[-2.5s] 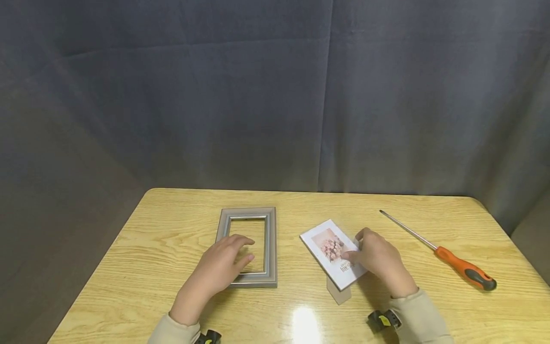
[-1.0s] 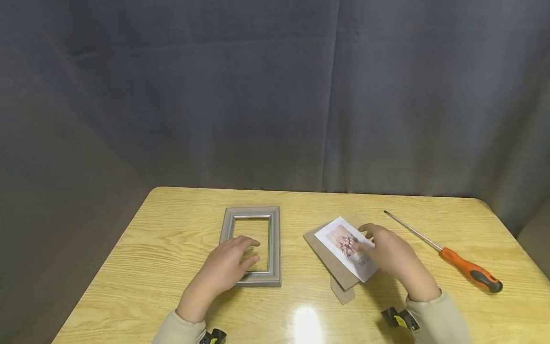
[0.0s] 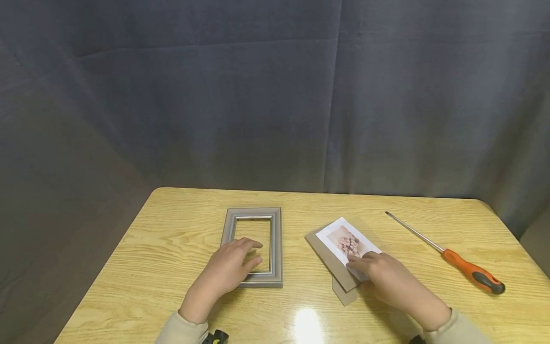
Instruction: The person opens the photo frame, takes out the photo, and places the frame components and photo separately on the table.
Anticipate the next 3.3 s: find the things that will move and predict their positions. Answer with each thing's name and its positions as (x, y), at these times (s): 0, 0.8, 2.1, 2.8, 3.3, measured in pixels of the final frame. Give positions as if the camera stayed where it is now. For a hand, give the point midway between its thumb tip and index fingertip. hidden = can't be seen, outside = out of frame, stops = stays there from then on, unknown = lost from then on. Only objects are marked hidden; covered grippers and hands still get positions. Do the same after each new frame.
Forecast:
flower photo with white border: (349, 246) (349, 247) (343, 249) (349, 226) hidden
right hand: (352, 269) (358, 274) (361, 244) (372, 220) unknown

